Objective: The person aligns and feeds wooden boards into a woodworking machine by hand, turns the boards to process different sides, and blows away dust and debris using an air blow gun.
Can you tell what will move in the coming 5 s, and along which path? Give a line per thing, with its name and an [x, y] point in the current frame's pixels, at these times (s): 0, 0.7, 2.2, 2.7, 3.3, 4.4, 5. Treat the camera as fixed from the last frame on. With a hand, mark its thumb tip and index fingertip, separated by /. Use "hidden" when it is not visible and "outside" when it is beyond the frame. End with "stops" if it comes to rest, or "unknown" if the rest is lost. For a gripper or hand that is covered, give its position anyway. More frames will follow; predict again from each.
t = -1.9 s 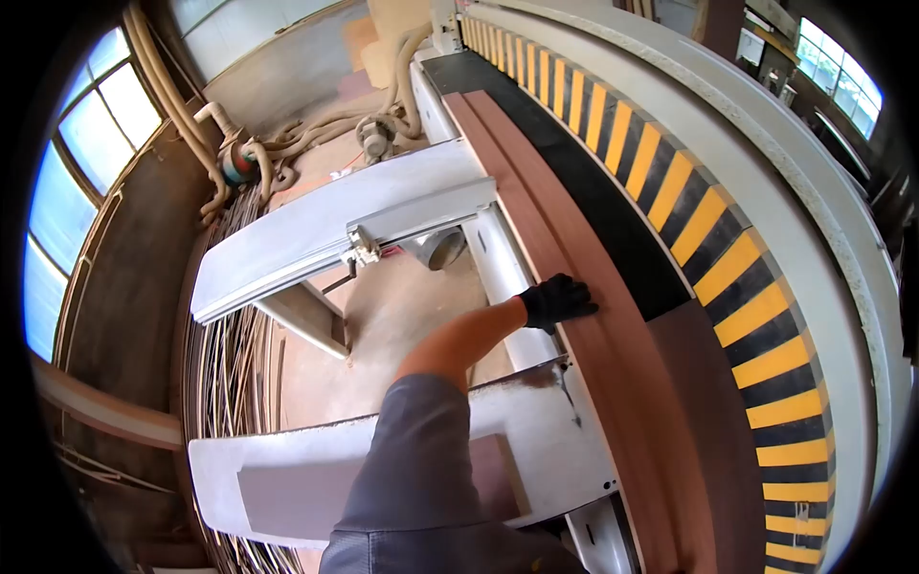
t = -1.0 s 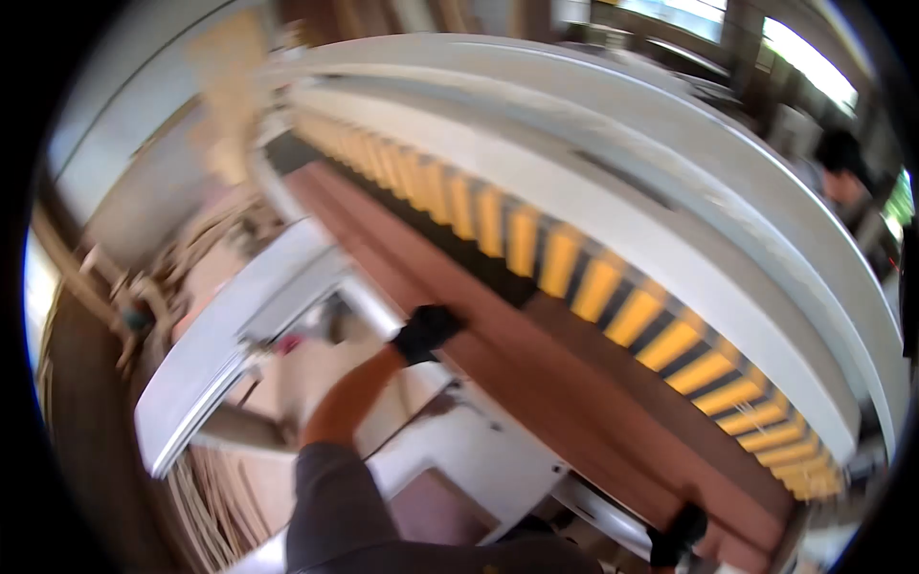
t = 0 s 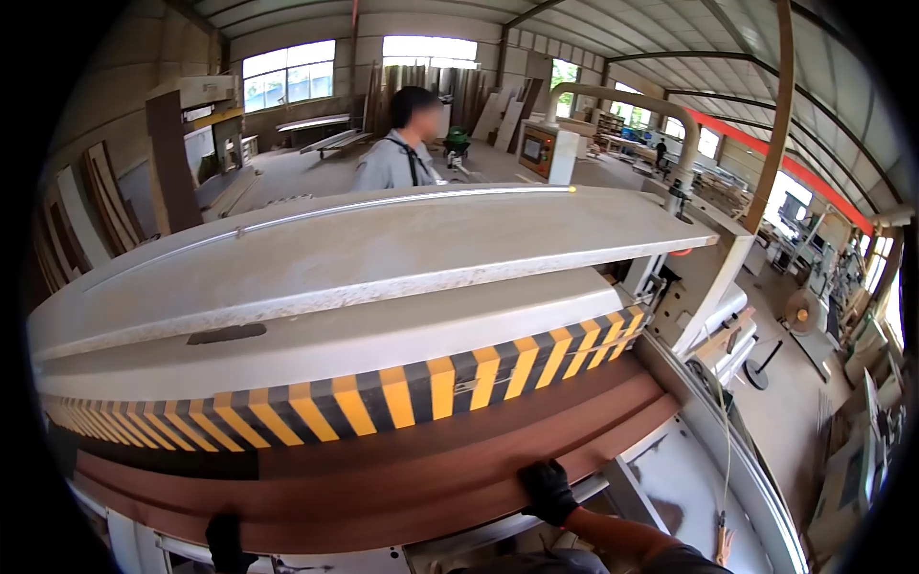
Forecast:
long reddish-brown wooden boards: [395, 495] [403, 496] [402, 499] [406, 493] [407, 497] [404, 500] [413, 501]

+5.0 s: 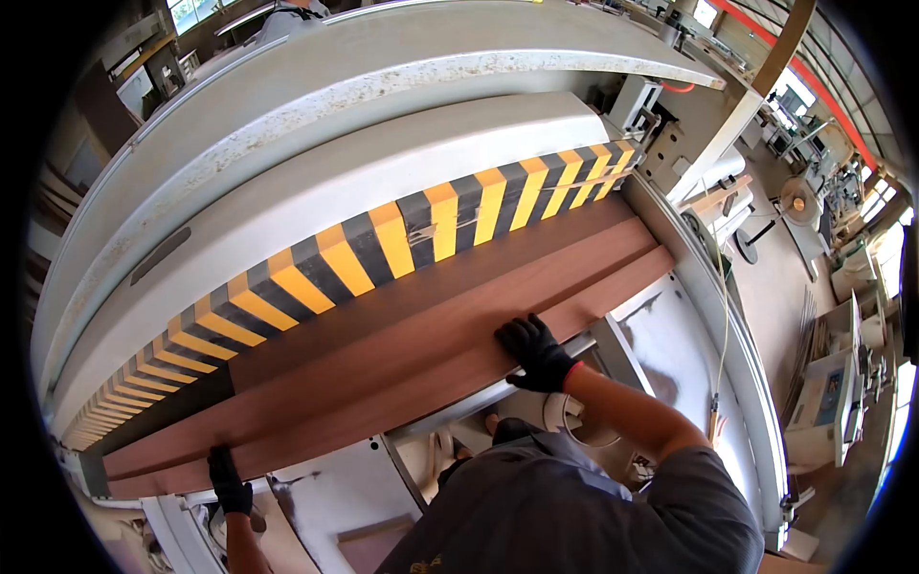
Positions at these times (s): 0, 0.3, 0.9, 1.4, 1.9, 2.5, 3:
long reddish-brown wooden boards: [381, 385] [403, 375] [340, 410] [343, 405] [382, 384] [465, 343] [434, 349]
left hand: [246, 475]/[221, 442] [223, 446]/[219, 435] [230, 389]/[225, 389] [232, 381]/[226, 384] [243, 386]/[239, 395] [235, 387]/[218, 395] [233, 390]/[234, 395]
right hand: [512, 373]/[498, 330] [608, 265]/[615, 252] [646, 232]/[647, 227] [625, 219]/[629, 216] [616, 216]/[623, 215] [608, 211]/[631, 207] [618, 192]/[608, 187]

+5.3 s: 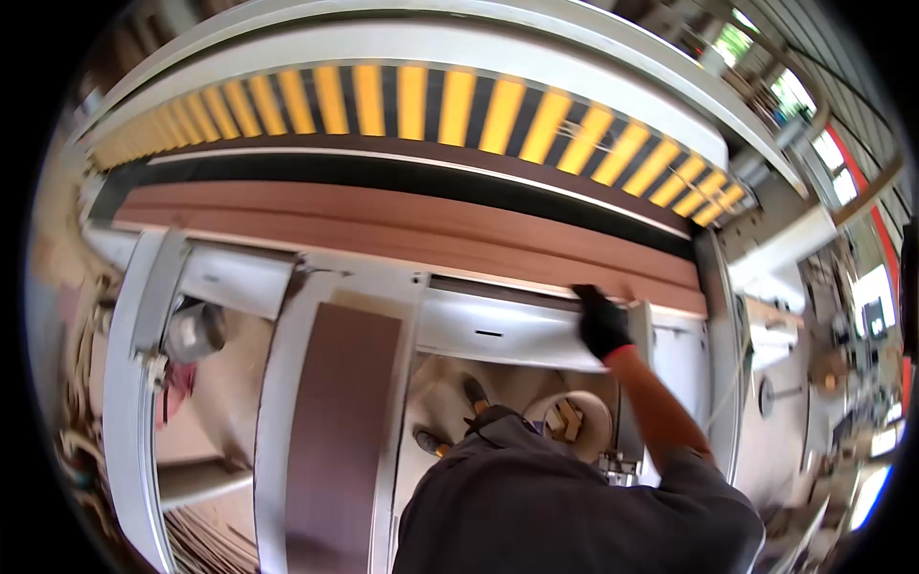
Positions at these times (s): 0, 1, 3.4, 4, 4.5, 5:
long reddish-brown wooden boards: hidden [501, 286] [344, 231] [384, 200] stops
dark brown wooden panel: [342, 430] [342, 430] [342, 430] [342, 430] [342, 430] [331, 557]
orange air blow gun: hidden [738, 334] [509, 226] [683, 480] hidden hidden

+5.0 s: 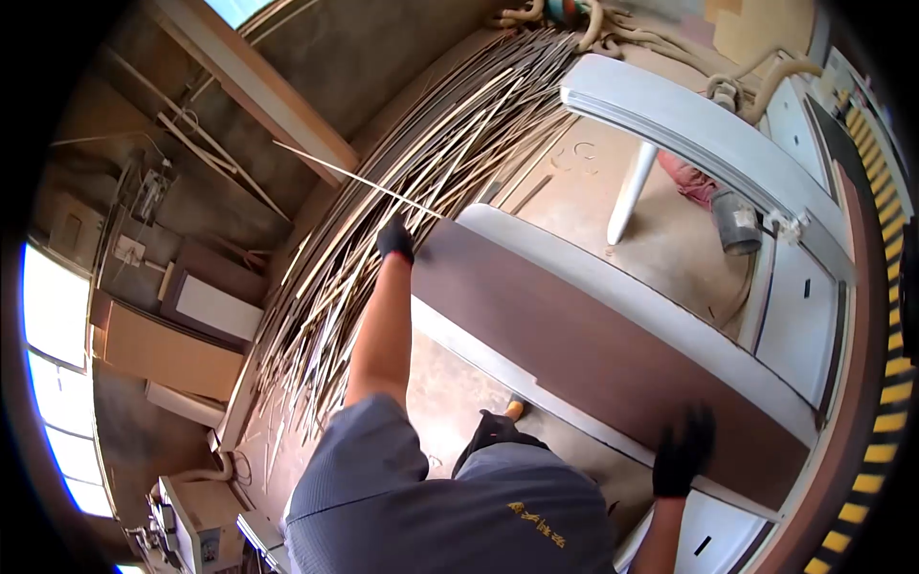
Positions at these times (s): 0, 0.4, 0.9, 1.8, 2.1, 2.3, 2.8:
dark brown wooden panel: [589, 352] [586, 363] [578, 368] [580, 375] [632, 352] [647, 344] [672, 333]
thin pale wood strip: [366, 182] [347, 161] hidden hidden hidden hidden hidden
left hand: [403, 213]/[411, 227] [425, 195]/[442, 207] [435, 206]/[438, 211] [518, 294]/[530, 262] [607, 379]/[635, 349] [676, 416]/[706, 390] [766, 492]/[791, 470]
right hand: [673, 435]/[693, 413] [645, 371]/[666, 345] [642, 368]/[665, 343] [629, 402]/[662, 377] [665, 537]/[702, 538] outside outside

